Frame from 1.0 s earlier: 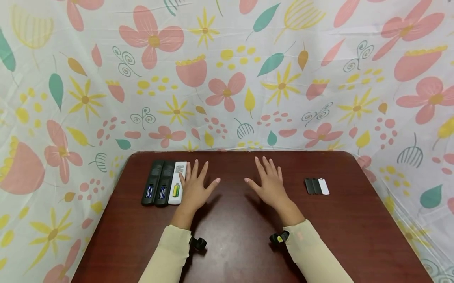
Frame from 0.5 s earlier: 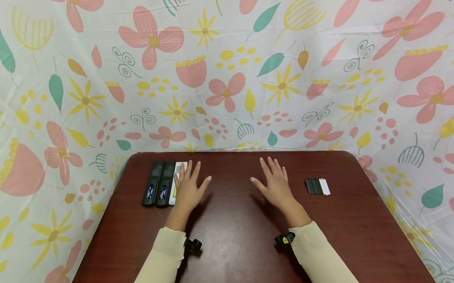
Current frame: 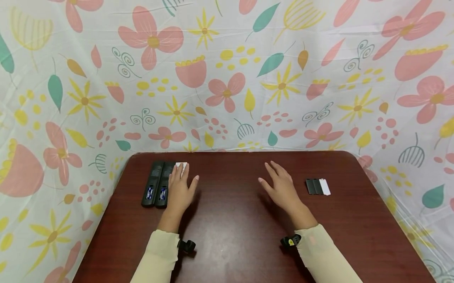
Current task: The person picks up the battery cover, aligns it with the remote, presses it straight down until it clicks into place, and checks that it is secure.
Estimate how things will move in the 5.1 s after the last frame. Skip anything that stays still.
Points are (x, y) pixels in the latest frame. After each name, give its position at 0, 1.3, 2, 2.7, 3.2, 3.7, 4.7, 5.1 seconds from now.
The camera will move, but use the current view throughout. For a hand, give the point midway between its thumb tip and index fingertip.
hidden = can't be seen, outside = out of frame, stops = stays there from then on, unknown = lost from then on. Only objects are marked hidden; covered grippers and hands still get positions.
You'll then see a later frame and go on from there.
left hand: (200, 171) (170, 179) (160, 186) (158, 190) (156, 191) stops
right hand: (270, 172) (304, 179) (315, 184) (319, 186) (321, 186) (321, 185) (315, 188) (313, 189)

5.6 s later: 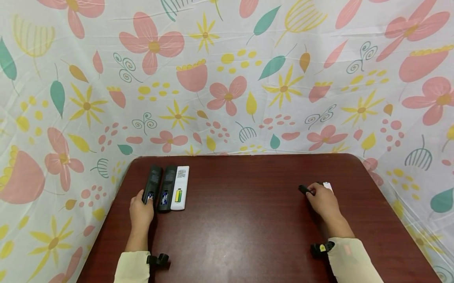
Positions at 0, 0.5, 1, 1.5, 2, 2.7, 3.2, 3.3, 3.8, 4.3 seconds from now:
black remote control: (152, 187) (151, 185) (153, 183) (163, 179) (177, 178) (191, 178) (205, 179) (207, 179) (218, 179) (222, 178)
black battery cover: (304, 189) (302, 188) (299, 185) (293, 184) (286, 185) (277, 184) (267, 185) (265, 185) (254, 184) (246, 182)
left hand: (152, 194) (151, 193) (155, 189) (166, 186) (179, 186) (194, 184) (207, 184) (209, 184) (220, 185) (225, 185)
right hand: (315, 192) (314, 190) (310, 188) (303, 187) (297, 186) (287, 184) (277, 185) (275, 186) (263, 185) (255, 183)

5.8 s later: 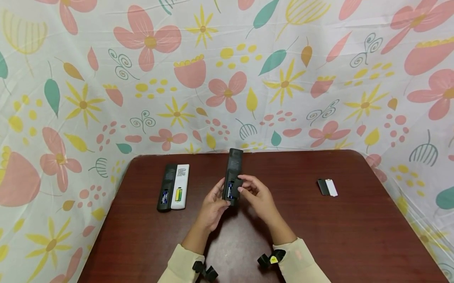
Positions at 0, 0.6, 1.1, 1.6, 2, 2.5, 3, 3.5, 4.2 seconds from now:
black battery cover: (238, 186) (232, 190) (232, 191) (232, 191) (232, 191) (232, 192) (231, 193) (232, 194) (232, 198)

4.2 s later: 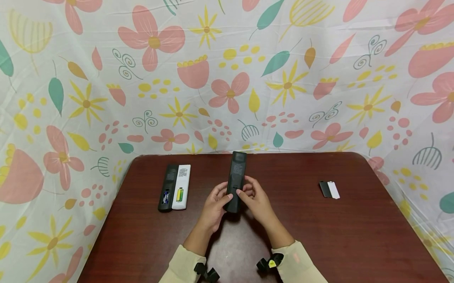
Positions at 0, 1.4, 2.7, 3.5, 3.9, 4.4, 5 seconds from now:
black remote control: (236, 182) (235, 182) (233, 182) (231, 184) (230, 185) stops
right hand: (248, 183) (248, 183) (245, 185) (243, 189) (243, 191) stops

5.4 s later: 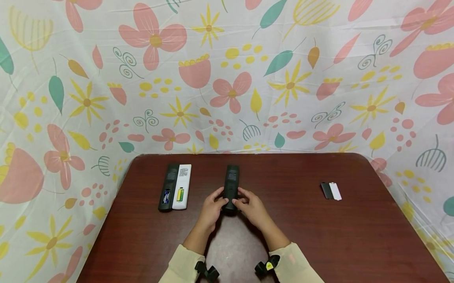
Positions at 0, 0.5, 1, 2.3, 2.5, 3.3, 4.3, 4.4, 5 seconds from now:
left hand: (234, 193) (233, 193) (232, 195) (232, 196) (232, 196) (232, 196) (228, 190) (225, 188) (221, 185)

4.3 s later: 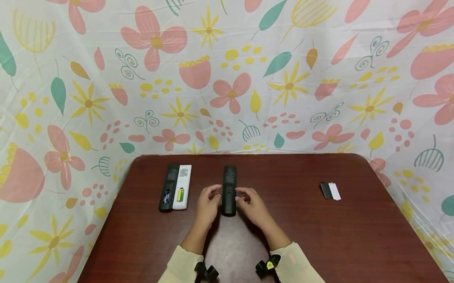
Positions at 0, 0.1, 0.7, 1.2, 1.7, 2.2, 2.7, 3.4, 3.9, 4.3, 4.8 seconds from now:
left hand: (227, 190) (225, 188) (221, 185) (212, 184) (203, 184) (191, 183) (183, 183) (177, 187) (173, 190) (171, 192) (170, 193)
right hand: (243, 193) (244, 192) (249, 190) (260, 187) (272, 186) (284, 184) (298, 183) (316, 185) (328, 186) (332, 188) (336, 189)

